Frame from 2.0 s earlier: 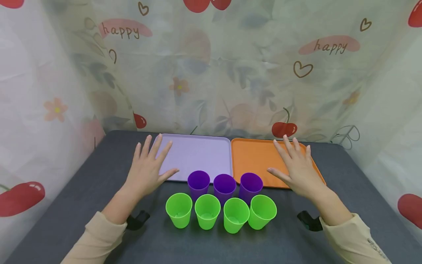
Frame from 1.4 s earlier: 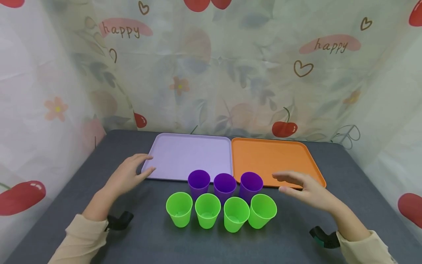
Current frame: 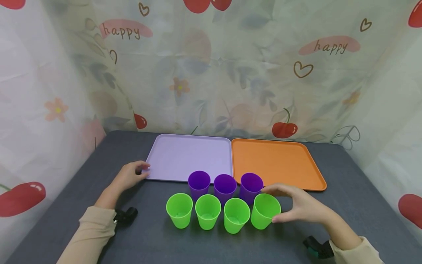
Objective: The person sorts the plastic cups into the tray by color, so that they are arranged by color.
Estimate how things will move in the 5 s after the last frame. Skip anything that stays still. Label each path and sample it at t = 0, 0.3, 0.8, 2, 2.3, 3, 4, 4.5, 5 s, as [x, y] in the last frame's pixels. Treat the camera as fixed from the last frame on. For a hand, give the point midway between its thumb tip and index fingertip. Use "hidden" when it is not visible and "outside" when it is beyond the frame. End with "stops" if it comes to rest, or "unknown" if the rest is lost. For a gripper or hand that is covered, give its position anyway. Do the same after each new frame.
green plastic cup: [265, 210] [270, 204] [271, 189] [253, 162] [241, 158] [224, 151] [199, 151] [188, 153] [176, 154]
right hand: [265, 201] [270, 196] [272, 182] [253, 157] [241, 153] [225, 146] [200, 145] [189, 147] [177, 148]

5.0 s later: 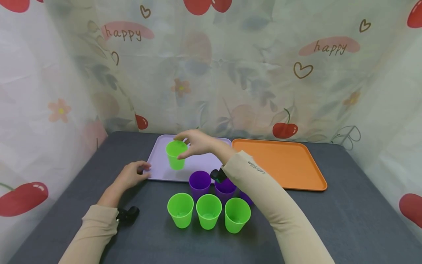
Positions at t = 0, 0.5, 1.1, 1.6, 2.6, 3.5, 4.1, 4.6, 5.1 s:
green plastic cup: [177, 155] [169, 158] [164, 163] stops
right hand: [178, 148] [170, 152] [165, 156] [165, 158] [192, 154] [235, 177] [236, 198] [235, 205] [234, 207]

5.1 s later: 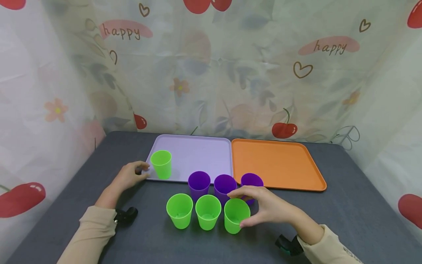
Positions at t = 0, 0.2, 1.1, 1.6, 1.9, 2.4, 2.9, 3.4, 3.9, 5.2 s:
green plastic cup: [236, 215] [236, 214] [242, 198] [242, 189] [241, 182] [235, 172] [228, 165] [223, 156] [216, 150] [203, 151]
right hand: [233, 208] [234, 206] [240, 189] [241, 181] [240, 175] [234, 165] [227, 157] [222, 148] [216, 142] [199, 143]

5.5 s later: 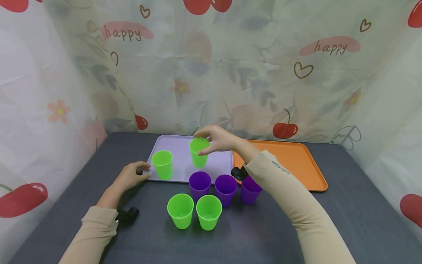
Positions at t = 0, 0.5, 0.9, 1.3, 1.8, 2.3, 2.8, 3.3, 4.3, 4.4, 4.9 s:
green plastic cup: [200, 153] [193, 157] [191, 158] [189, 161] [185, 163] stops
right hand: [197, 145] [190, 150] [188, 152] [185, 155] [181, 157] [181, 158] [181, 152] [192, 146] [218, 173] [218, 178] [212, 198]

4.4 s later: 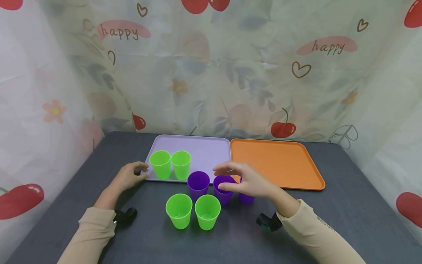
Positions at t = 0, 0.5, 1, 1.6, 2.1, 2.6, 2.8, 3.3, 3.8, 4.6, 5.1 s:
green plastic cup: [207, 212] [207, 212] [208, 212] [208, 209] [209, 201] [212, 193] [213, 189] [217, 176] [217, 166] [216, 155] [214, 152]
right hand: [216, 178] [211, 198] [207, 206] [208, 204] [210, 194] [214, 187] [215, 182] [219, 168] [219, 157] [218, 147] [215, 144]

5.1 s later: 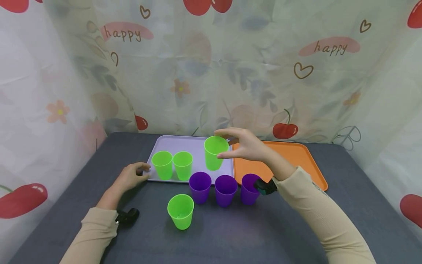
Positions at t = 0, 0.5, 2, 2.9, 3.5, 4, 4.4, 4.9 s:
green plastic cup: [216, 153] [215, 152] [210, 159] [206, 161] stops
right hand: [216, 145] [215, 145] [209, 152] [206, 155] [203, 158] [203, 153] [204, 152] [199, 174]

